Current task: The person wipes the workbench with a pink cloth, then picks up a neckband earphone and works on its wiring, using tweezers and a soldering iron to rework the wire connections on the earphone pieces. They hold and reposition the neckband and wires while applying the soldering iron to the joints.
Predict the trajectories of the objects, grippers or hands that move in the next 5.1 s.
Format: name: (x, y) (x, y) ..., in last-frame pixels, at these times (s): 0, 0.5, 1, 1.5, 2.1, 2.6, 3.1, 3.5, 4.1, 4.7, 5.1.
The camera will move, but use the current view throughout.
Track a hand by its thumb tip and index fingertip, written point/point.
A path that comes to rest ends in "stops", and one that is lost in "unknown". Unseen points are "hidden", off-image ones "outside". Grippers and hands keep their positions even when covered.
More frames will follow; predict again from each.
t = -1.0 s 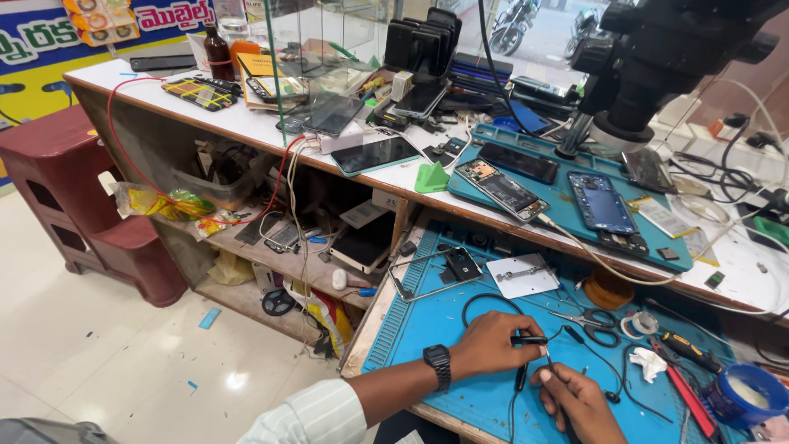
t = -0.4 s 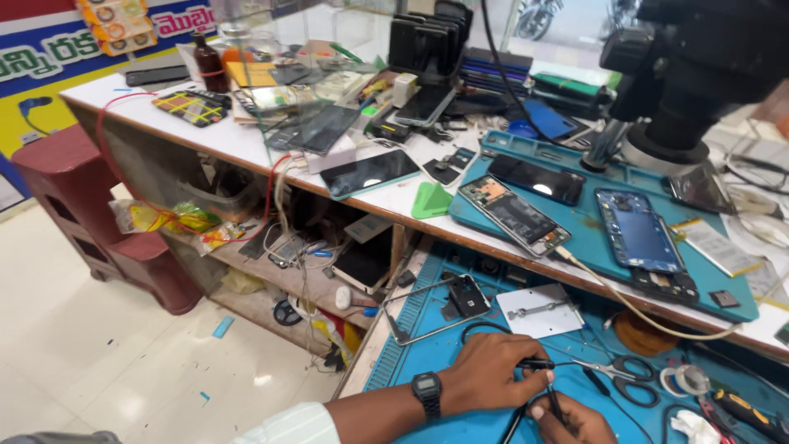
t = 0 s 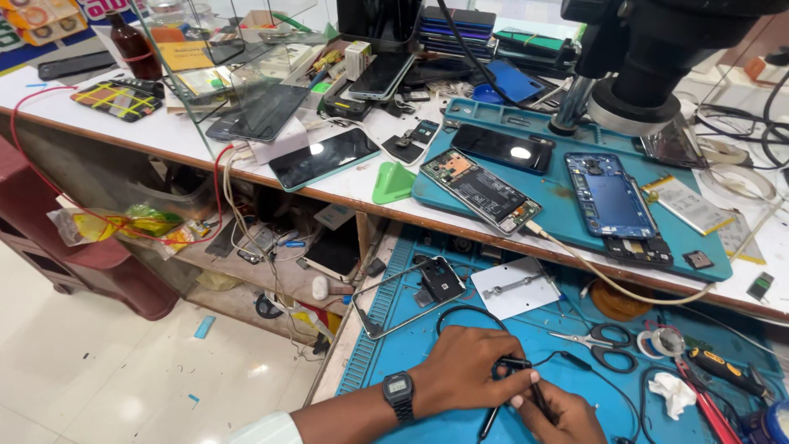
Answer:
black neckband earphone: (513, 364) (507, 356) (502, 347) (506, 350) (508, 350) (504, 349) (499, 355) (503, 357) (532, 379) (522, 405) (530, 405)
black tweezers: (542, 403) (542, 393) (550, 393) (547, 404) (548, 400) (545, 397) (547, 393) (560, 398) (589, 410) (582, 442) (586, 432)
left hand: (538, 377)/(521, 364) (541, 367)/(525, 357) (542, 352)/(526, 345) (543, 357)/(527, 348) (543, 358)/(528, 348) (545, 357)/(527, 349) (537, 356)/(531, 350) (535, 360)/(537, 354) (544, 403)/(541, 376) (518, 411)/(521, 396) (524, 412)/(528, 396)
right hand: (498, 384)/(493, 359) (500, 380)/(502, 350) (520, 366)/(508, 360) (536, 367)/(507, 373) (533, 365)/(503, 374) (528, 360)/(501, 368) (536, 360)/(508, 366) (534, 365)/(516, 362) (543, 391)/(563, 365) (543, 424)/(544, 407) (553, 419)/(544, 409)

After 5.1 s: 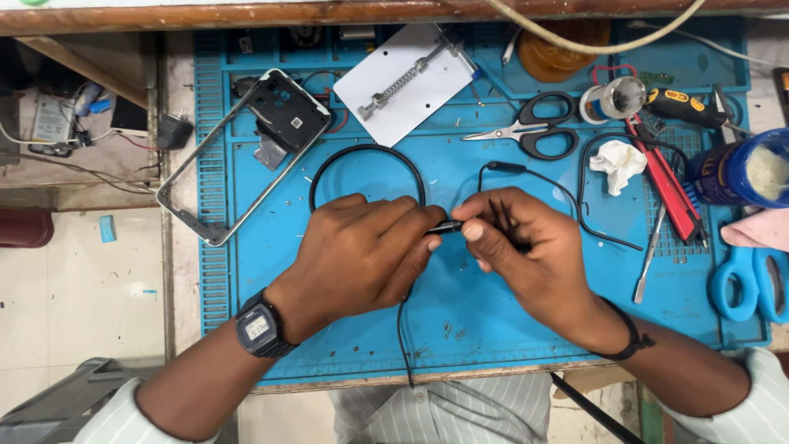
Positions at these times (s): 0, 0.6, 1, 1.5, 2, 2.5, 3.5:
black neckband earphone: (441, 227) (453, 255) (448, 255) (426, 226) (423, 237) (426, 224) (431, 218)
black tweezers: (509, 231) (521, 238) (560, 239) (572, 226) (536, 222) (510, 230) (464, 222)
left hand: (433, 243)/(435, 223) (441, 258)/(437, 243) (454, 272)/(453, 235) (448, 264)/(417, 249) (439, 241)/(420, 232) (437, 233)/(426, 202) (442, 265)/(439, 251)
right hand: (471, 231)/(461, 219) (477, 249)/(475, 249) (515, 244)/(508, 228) (600, 184)/(572, 182) (531, 210)/(532, 187) (517, 216)/(500, 164) (463, 258)/(447, 222)

